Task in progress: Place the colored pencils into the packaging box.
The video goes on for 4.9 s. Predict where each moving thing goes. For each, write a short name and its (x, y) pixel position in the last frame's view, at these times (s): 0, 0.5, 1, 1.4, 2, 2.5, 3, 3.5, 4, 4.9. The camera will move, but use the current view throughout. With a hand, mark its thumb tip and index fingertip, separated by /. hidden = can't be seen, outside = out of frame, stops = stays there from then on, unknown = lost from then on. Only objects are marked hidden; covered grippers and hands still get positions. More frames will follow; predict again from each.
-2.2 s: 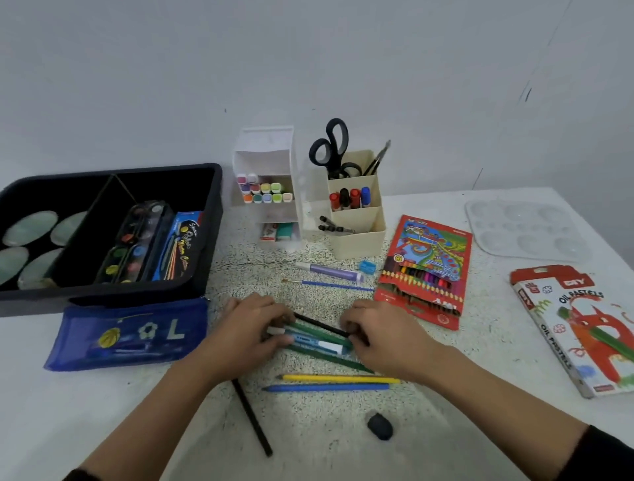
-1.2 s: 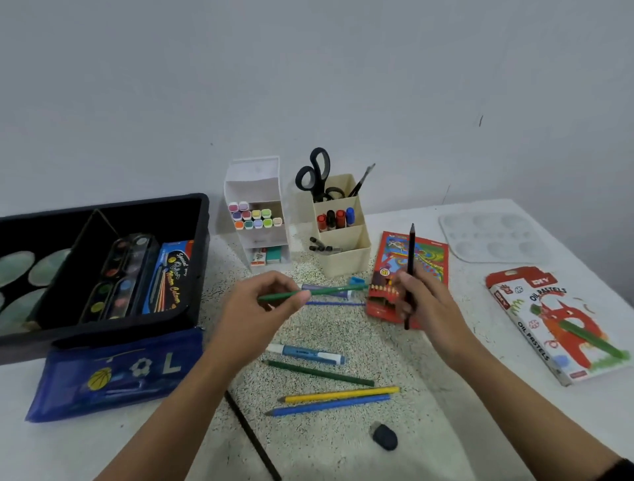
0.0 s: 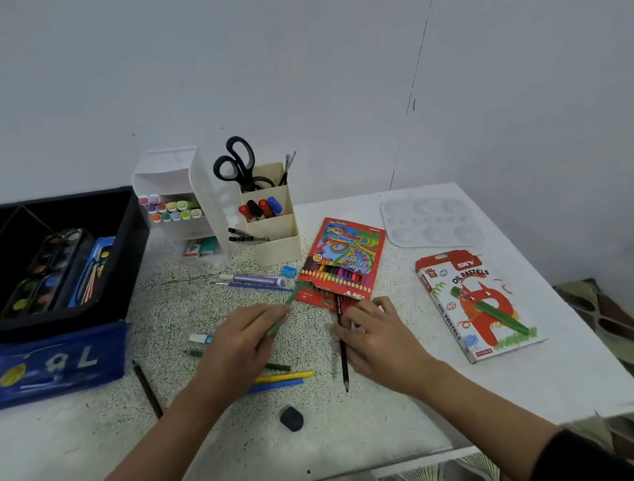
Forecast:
green colored pencil: (283, 311) (289, 311) (294, 306) (289, 292) (278, 294) (297, 300) (306, 312) (330, 333) (329, 326) (328, 305)
black colored pencil: (343, 343) (339, 338) (343, 330) (343, 327) (347, 293) (355, 296) (360, 304) (367, 342) (361, 324) (357, 307)
left hand: (276, 326)/(285, 307) (283, 329)/(293, 311) (288, 327)/(301, 308) (277, 308)/(292, 293) (271, 314)/(279, 297) (297, 309)/(301, 294) (320, 298)/(325, 270) (334, 311)/(332, 287) (342, 330)/(332, 281) (335, 312)/(329, 279)
right hand: (340, 342)/(332, 325) (341, 341)/(328, 325) (345, 330)/(329, 314) (340, 303)/(331, 300) (343, 292)/(340, 270) (354, 300)/(343, 283) (359, 309)/(363, 299) (353, 306)/(350, 304) (350, 316)/(356, 314) (351, 319)/(355, 277)

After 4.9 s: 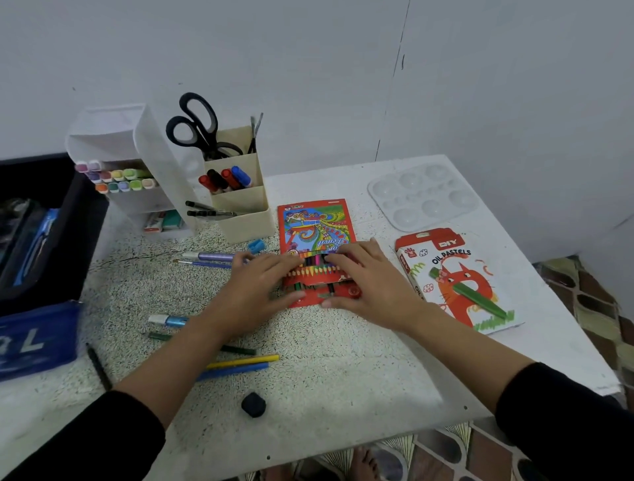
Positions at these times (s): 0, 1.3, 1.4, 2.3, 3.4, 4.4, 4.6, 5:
blue colored pencil: (220, 373) (220, 373) (220, 373) (213, 325) (271, 323) (289, 313) (290, 308) (292, 302)
yellow colored pencil: (230, 363) (230, 363) (230, 363) (245, 356) (349, 298) (354, 328) (349, 321) (348, 312)
left hand: (304, 294)/(301, 258) (257, 299)/(260, 287) (223, 327)/(221, 328) (169, 333)/(173, 329) (275, 330)/(277, 319) (261, 335)/(290, 300) (290, 337)/(284, 272) (304, 334)/(293, 262)
right hand: (321, 301)/(329, 256) (305, 293)/(303, 270) (282, 319)/(279, 311) (276, 352)/(278, 348) (343, 295)/(342, 296) (326, 303)/(324, 295) (325, 329)/(320, 292) (334, 331)/(322, 298)

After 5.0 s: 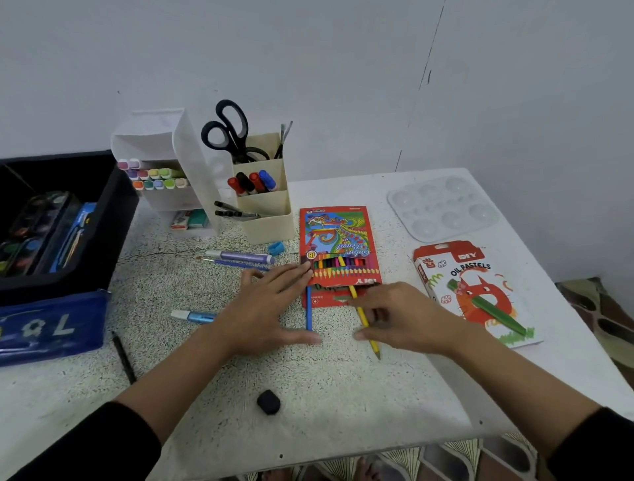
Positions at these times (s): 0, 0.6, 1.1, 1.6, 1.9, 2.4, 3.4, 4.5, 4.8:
blue colored pencil: (308, 305) (309, 303) (309, 300) (310, 299) (311, 289) (310, 283) hidden hidden hidden
yellow colored pencil: (364, 318) (359, 318) (358, 313) (358, 308) (349, 284) (347, 281) hidden hidden hidden
dark green colored pencil: (217, 348) (217, 348) (217, 348) (217, 348) (217, 348) (217, 348) (188, 352) (256, 264) (373, 285)
dark brown colored pencil: (128, 369) (128, 369) (128, 369) (128, 369) (128, 369) (128, 369) (134, 393) (220, 305) (282, 301)
left hand: (321, 337)/(312, 265) (324, 288)/(317, 249) (323, 280)/(323, 252) (321, 333)/(312, 254) (323, 322)/(311, 248) (319, 288)/(312, 248) (113, 370)/(149, 339) (224, 312)/(239, 300) (283, 309)/(300, 300)
right hand: (350, 336)/(339, 302) (348, 302)/(345, 290) (345, 293)/(346, 293) (358, 348)/(340, 270) (342, 302)/(342, 251) (342, 293)/(345, 257) (243, 342)/(237, 328) (291, 276)/(289, 260) (365, 285)/(363, 286)

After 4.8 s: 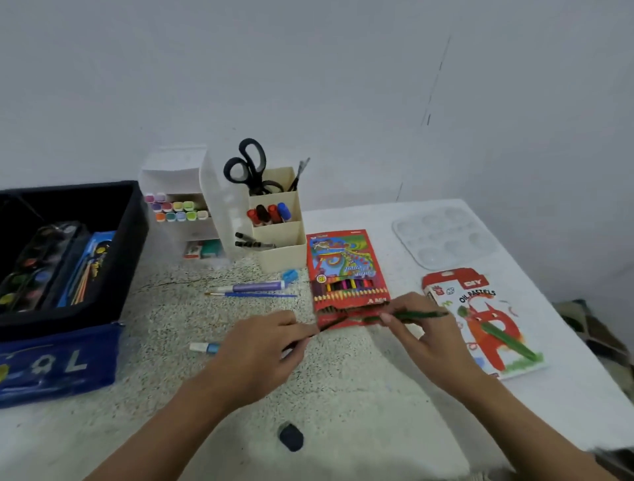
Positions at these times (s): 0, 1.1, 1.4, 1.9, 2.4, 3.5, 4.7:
dark green colored pencil: (407, 316) (390, 339) (383, 341) (375, 346) (375, 344) (365, 310) hidden
dark brown colored pencil: (312, 332) (334, 322) (337, 308) (344, 343) (345, 335) (340, 312) hidden
left hand: (307, 339)/(322, 329) (323, 344)/(327, 327) (332, 333)/(334, 307) (343, 326)/(334, 294) (346, 326)/(338, 289) (346, 326)/(330, 272) (342, 308)/(328, 282)
right hand: (385, 314)/(382, 315) (369, 330)/(363, 310) (370, 327)/(361, 312) (378, 335)/(359, 318) (356, 341)/(357, 326) (358, 334)/(356, 294) (354, 306)/(350, 282)

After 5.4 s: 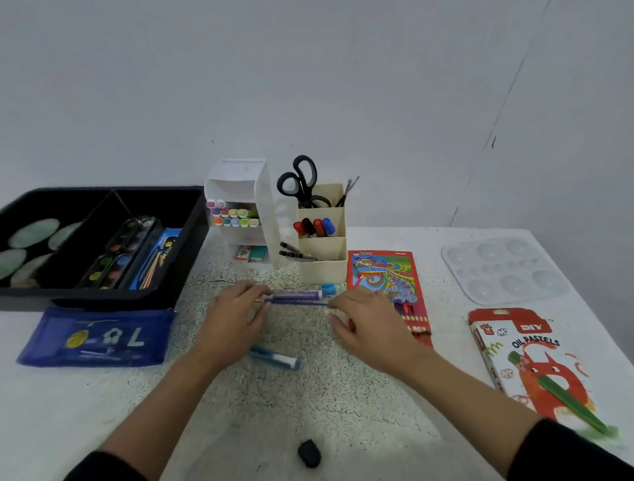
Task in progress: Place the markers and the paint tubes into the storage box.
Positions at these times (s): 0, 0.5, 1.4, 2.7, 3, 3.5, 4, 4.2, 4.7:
blue paintbrush: (301, 303) (279, 303) (382, 197) (338, 187) (342, 197) stops
blue and white marker: (268, 356) (268, 356) (268, 356) (268, 356) (268, 356) (258, 351) (199, 254) (180, 220) (175, 201)
purple and white marker: (291, 295) (291, 295) (291, 295) (291, 295) (291, 295) (290, 295) (261, 254) (262, 227) (252, 212)
left hand: (266, 303)/(272, 291) (264, 303)/(271, 297) (301, 262)/(297, 237) (294, 267)/(290, 233) (270, 309)/(271, 308) (261, 352)/(265, 343) (206, 271)/(201, 259) (196, 239)/(187, 229) (191, 215)/(192, 201)
right hand: (330, 316)/(329, 309) (312, 316)/(312, 308) (368, 208)/(360, 218) (326, 197)/(332, 198) (323, 270)/(323, 275) (315, 319)/(308, 299) (260, 256)/(261, 253) (261, 227)/(264, 221) (231, 209)/(252, 213)

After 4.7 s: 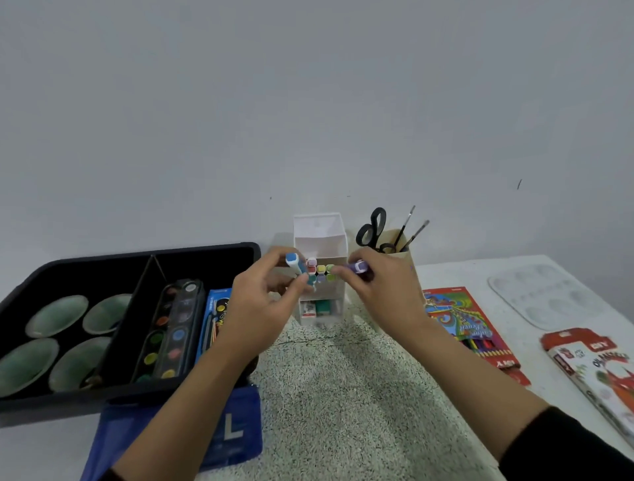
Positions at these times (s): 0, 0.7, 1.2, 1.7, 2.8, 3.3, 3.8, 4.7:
blue and white marker: (298, 267) (309, 263) (321, 277) (319, 266) (331, 261) (342, 261) (342, 260) (323, 263)
purple and white marker: (355, 268) (341, 270) (344, 266) (344, 267) hidden hidden hidden hidden
left hand: (306, 278)/(307, 264) (320, 268)/(322, 254) (331, 282)/(329, 259) (333, 282)/(314, 239) (312, 266)/(311, 242) (311, 259)/(311, 257) (313, 263)/(311, 259) (315, 266)/(314, 257)
right hand: (333, 267)/(350, 269) (331, 273)/(340, 263) (332, 267)/(344, 263) (345, 276)/(333, 252) (344, 263)/(336, 255) (359, 264)/(358, 263) (352, 262)/(352, 251) (331, 262)/(322, 258)

